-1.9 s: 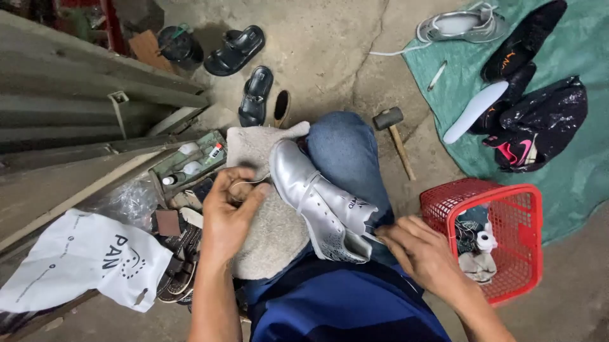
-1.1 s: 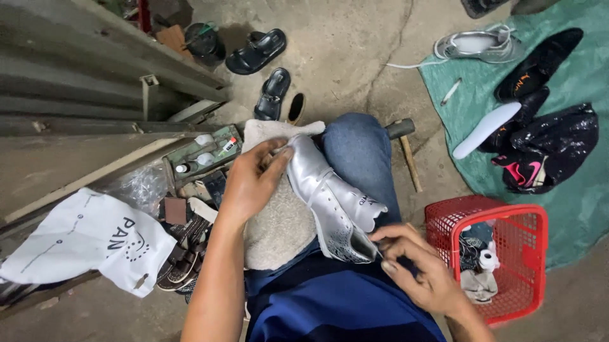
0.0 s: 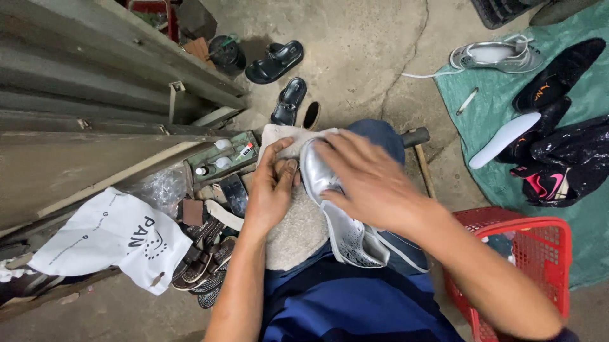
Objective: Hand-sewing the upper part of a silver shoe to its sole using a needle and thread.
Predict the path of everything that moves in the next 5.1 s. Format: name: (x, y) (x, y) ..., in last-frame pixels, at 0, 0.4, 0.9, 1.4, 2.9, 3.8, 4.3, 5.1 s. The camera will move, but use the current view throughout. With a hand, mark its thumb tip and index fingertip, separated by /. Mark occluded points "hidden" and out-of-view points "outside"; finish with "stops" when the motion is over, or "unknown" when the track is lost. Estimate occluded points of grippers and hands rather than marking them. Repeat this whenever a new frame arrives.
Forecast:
silver sneaker: (341, 207) (342, 215) (343, 211) (345, 211) (347, 202) (342, 194) (347, 196) (339, 201)
thin white sewing thread: hidden hidden (299, 171) (277, 200) (306, 175) (312, 188) (343, 203) (399, 229)
grey shoelace: (400, 253) (400, 253) (400, 253) (400, 253) hidden hidden hidden (392, 240)
left hand: (294, 163)/(295, 143) (295, 185)/(293, 170) (287, 169)/(284, 144) (260, 210)/(261, 168) (289, 187)/(295, 170) (313, 181)/(301, 165) (319, 173)/(307, 196) (298, 210)/(295, 210)
right hand: (322, 195)/(317, 145) (309, 199)/(296, 145) (317, 202)/(301, 147) (315, 202)/(302, 145) (395, 247)/(394, 250) (395, 246)/(392, 235) (404, 270)/(402, 260) (404, 245)/(407, 236)

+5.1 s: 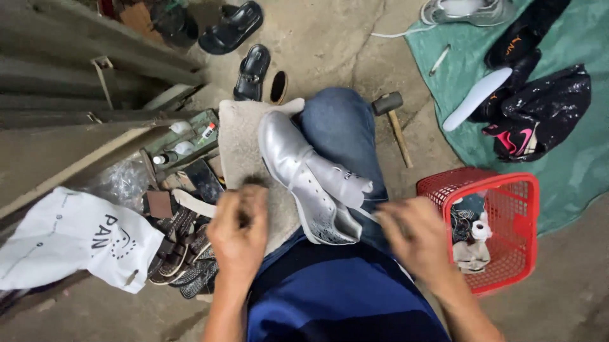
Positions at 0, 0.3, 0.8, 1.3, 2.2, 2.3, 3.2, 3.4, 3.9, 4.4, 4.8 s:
silver sneaker: (306, 181) (307, 186) (309, 192) (307, 193) (319, 170) (304, 160) (302, 190) (303, 179) (294, 175) (295, 173) (304, 180)
thin white sewing thread: (375, 200) (406, 203) (394, 200) (370, 200) hidden hidden (365, 197) stops
grey shoelace: (366, 215) (347, 212) (395, 204) (370, 211) hidden hidden (307, 132) (307, 132) (297, 178) (206, 123) (267, 145)
left hand: (262, 196)/(259, 196) (284, 199)/(285, 199) (302, 206)/(289, 184) (285, 135)/(264, 170) (325, 276)/(342, 176) (317, 231)/(328, 200) (279, 206)/(271, 192) (283, 193)/(280, 190) (263, 221)/(271, 220) (156, 89)/(78, 6) (269, 171)/(264, 147)
right hand: (379, 219)/(381, 209) (355, 221)/(358, 219) (441, 216)/(427, 211) (433, 230)/(418, 226) (390, 273)/(361, 256) (352, 299)/(325, 292) (361, 180)/(354, 192) (314, 229)/(313, 187) (305, 227)/(300, 198) (307, 227)/(295, 201) (326, 211)/(318, 179)

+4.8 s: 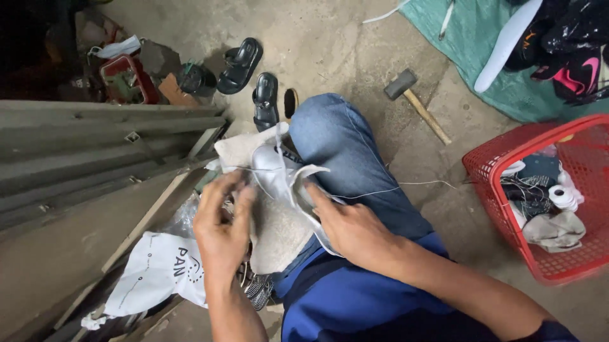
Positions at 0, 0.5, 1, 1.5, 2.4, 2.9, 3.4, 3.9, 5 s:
silver sneaker: (293, 190) (308, 199) (301, 199) (335, 192) (324, 189) (325, 190) (312, 188) (311, 184) (302, 189)
wooden-handled sewing awl: hidden hidden hidden (221, 224) (232, 189) (235, 191) (241, 183) (254, 174) (212, 205)
thin white sewing thread: (395, 187) (381, 212) (326, 198) (273, 184) (255, 176) (255, 176) (255, 176) (255, 176) (379, 214)
left hand: (252, 191)/(242, 171) (254, 192)/(248, 177) (260, 201)/(260, 186) (243, 206)/(232, 189) (243, 221)/(244, 194) (244, 222)/(248, 193) (243, 218)/(254, 189) (220, 215)/(260, 195) (232, 186)/(240, 170)
right hand: (322, 214)/(307, 185) (369, 241)/(379, 248) (304, 222)/(299, 193) (329, 193)/(326, 193) (319, 198)/(314, 190) (321, 197)/(315, 191) (301, 195)/(296, 191) (294, 189)/(292, 197) (413, 185)/(408, 193)

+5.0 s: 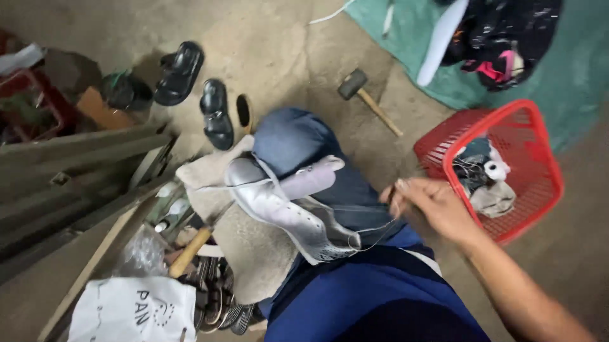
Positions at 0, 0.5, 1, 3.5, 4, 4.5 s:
silver sneaker: (287, 209) (287, 209) (287, 209) hidden (285, 180) (288, 194)
thin white sewing thread: (373, 228) (330, 209) (333, 230) hidden (200, 222) hidden
left hand: (234, 242)/(238, 219) (141, 52)/(144, 39) unknown
right hand: (397, 191)/(392, 199) (342, 209)/(333, 202) (371, 233)/(361, 231) unknown

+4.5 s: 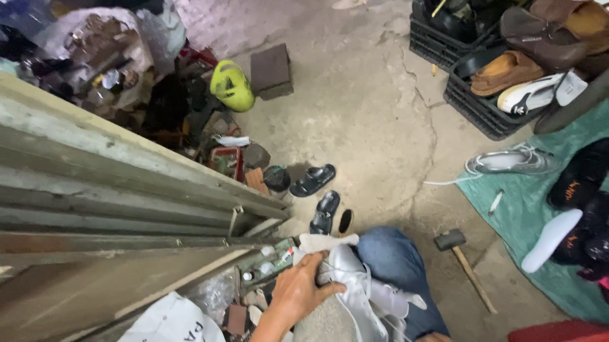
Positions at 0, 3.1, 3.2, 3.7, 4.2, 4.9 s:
silver sneaker: (357, 296) (378, 300) (378, 300) (383, 310) stops
thin white sewing thread: hidden hidden (423, 320) (340, 281) (343, 273) (343, 270)
left hand: (346, 287)/(326, 255) (341, 289)/(338, 290) (345, 287)/(341, 280) (325, 275)/(322, 262) (333, 272)/(328, 263) (326, 277)/(329, 272)
right hand: (430, 341)/(435, 338) (462, 340)/(467, 324) (446, 334)/(444, 326) (393, 331)/(401, 329) (398, 334)/(402, 328) (399, 335)/(401, 325)

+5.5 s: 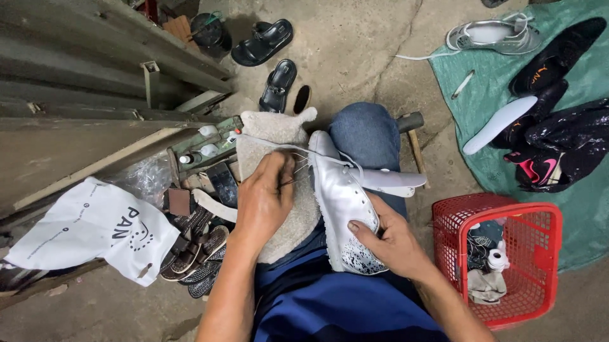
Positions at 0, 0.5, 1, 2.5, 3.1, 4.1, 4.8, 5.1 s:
silver sneaker: (345, 203) (344, 202) (338, 201) (337, 200) (338, 196) (338, 196) (337, 191) (337, 190)
thin white sewing thread: (302, 168) (296, 159) (263, 173) (371, 209) (361, 230) hidden (416, 209) (416, 209)
left hand: (288, 176)/(292, 172) (292, 185)/(295, 178) (215, 203)/(228, 204) (309, 180)/(299, 173) (308, 174)/(306, 182) (32, 280)/(48, 276) (278, 198)/(283, 173) (280, 194)/(288, 170)
right hand: (353, 223)/(348, 191) (348, 218)/(342, 187) (373, 215)/(368, 226) (412, 216)/(398, 222) (375, 250)/(367, 236) (328, 187)/(327, 183) (335, 178)/(329, 179) (336, 180)/(331, 177)

